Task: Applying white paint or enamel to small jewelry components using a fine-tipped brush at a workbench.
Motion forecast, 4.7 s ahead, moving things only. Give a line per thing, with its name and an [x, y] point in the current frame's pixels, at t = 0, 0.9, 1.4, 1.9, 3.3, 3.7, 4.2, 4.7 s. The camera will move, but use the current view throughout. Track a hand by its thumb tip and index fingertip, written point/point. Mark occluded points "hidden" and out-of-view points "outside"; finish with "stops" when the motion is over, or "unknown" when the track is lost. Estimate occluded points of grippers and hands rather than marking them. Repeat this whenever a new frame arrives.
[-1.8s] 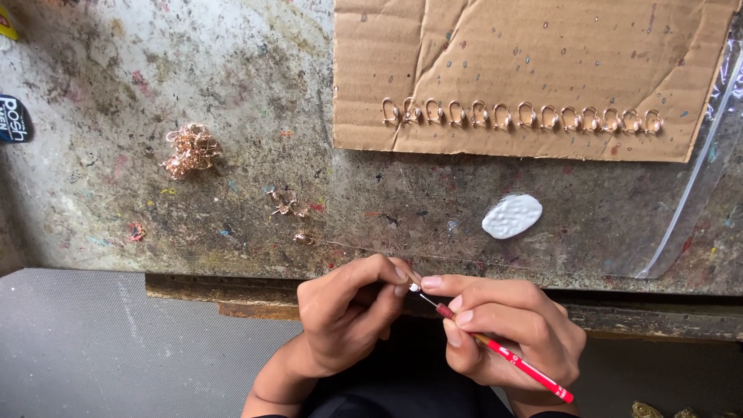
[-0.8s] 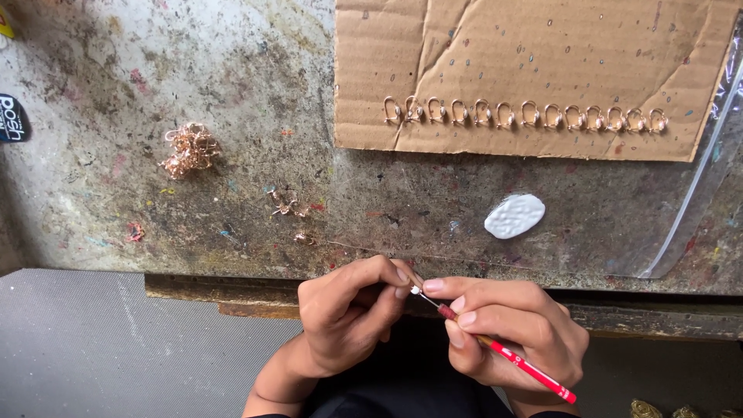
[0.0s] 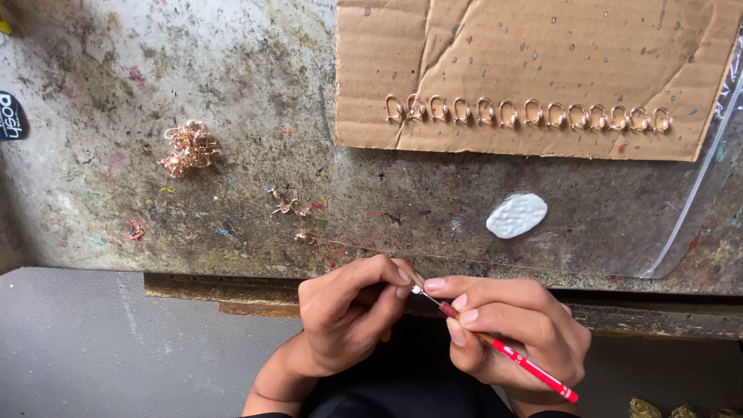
red fine-tipped brush: [502, 347] [500, 347] [499, 347] [520, 364] [552, 374] [556, 373] [564, 378] [566, 378]
small rose-gold jewelry loop: [416, 289] [415, 289] [414, 290] [418, 293] hidden [634, 75] [700, 89] [701, 94]
left hand: [404, 282]/[401, 278] [403, 281]/[400, 281] [403, 282]/[400, 283] [406, 289]/[408, 286] [497, 232]/[504, 203] [620, 43]/[620, 50] [685, 53]/[675, 76] [667, 61]/[674, 81]
right hand: [452, 318]/[466, 319] [451, 317]/[466, 319] [454, 318]/[465, 319] [480, 341]/[496, 336] [513, 346]/[525, 344] [515, 345]/[523, 342] [526, 354]/[532, 351] [526, 353]/[535, 350]

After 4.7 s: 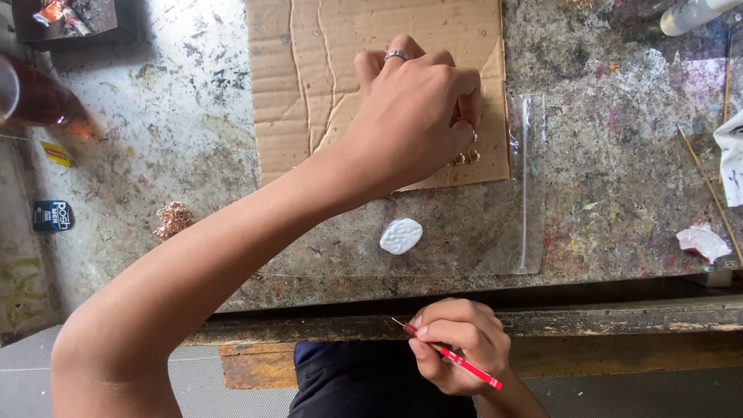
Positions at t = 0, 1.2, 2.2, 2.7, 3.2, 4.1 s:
red fine-tipped brush: [448, 353] [452, 346] [440, 288] [430, 283] [423, 284] [422, 284]
left hand: [452, 121]/[463, 131] [296, 211]/[288, 209] [312, 337]/[329, 337] [326, 339]/[327, 338] [335, 338]/[327, 338] [326, 322]/[321, 322]
right hand: [415, 336]/[423, 334] [420, 334]/[437, 328] [417, 264]/[433, 277] [410, 262]/[423, 276] [407, 265]/[417, 280] [405, 266]/[415, 278]

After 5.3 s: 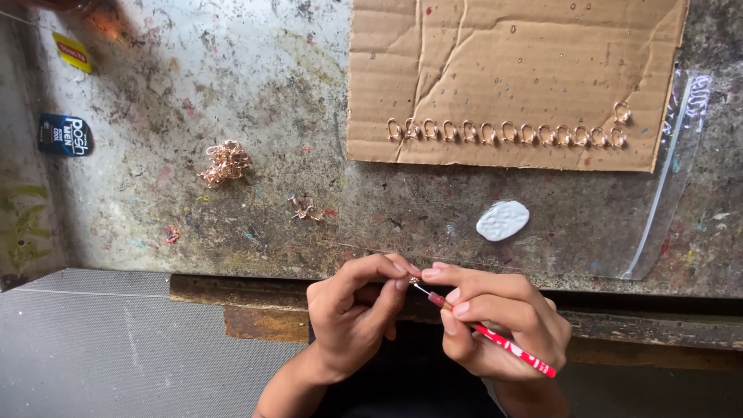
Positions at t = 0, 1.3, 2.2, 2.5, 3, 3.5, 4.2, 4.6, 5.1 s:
red fine-tipped brush: [484, 331] [483, 328] [482, 326] [482, 329] [478, 331] [482, 331] [572, 298] [566, 292] [547, 290]
right hand: [448, 304]/[459, 309] [448, 300]/[457, 305] [446, 300]/[457, 304] [446, 301]/[458, 306] [442, 302]/[452, 307] [447, 306]/[458, 307] [538, 262]/[564, 276] [531, 252]/[547, 270] [515, 254]/[532, 274]

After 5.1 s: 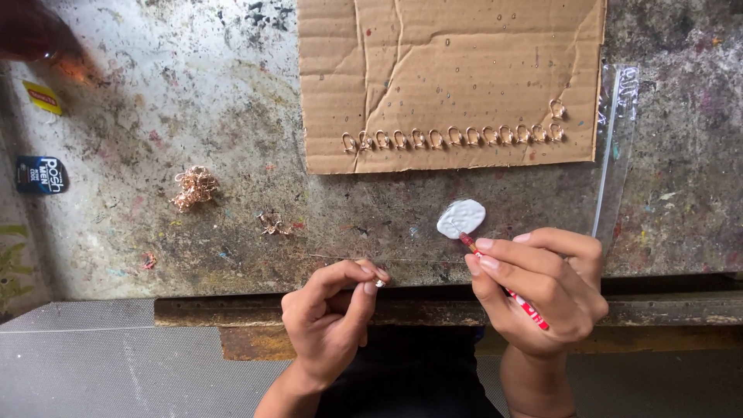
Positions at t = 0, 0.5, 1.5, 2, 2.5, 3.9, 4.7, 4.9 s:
red fine-tipped brush: [502, 281] [500, 279] [447, 327] [440, 326] stops
right hand: [471, 250]/[486, 268] [471, 249]/[483, 266] [407, 300]/[417, 310] [400, 300]/[410, 305] [400, 300]/[410, 306] [398, 301]/[411, 305] [402, 298]/[412, 302] [402, 296]/[412, 301]

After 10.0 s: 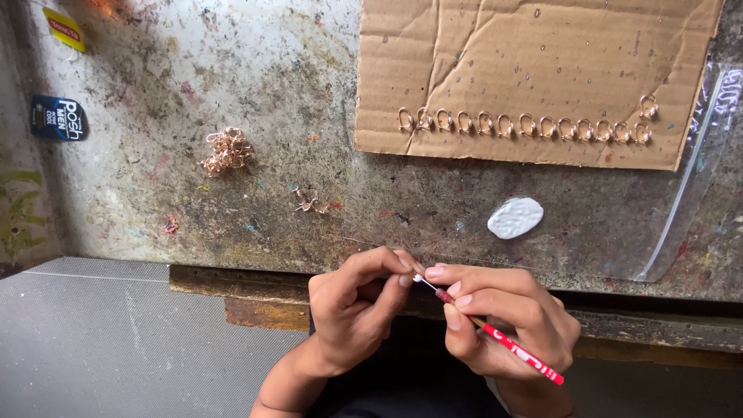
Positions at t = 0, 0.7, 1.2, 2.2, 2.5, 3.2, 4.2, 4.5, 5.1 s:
red fine-tipped brush: [491, 331] [484, 322] [592, 299] [594, 315] [503, 331] [490, 323] [482, 332] stops
right hand: [451, 300]/[463, 306] [447, 303]/[464, 294] [548, 260]/[570, 269] [544, 282]/[570, 285] [454, 301]/[469, 307] [446, 293]/[455, 297] [442, 300]/[452, 306] stops

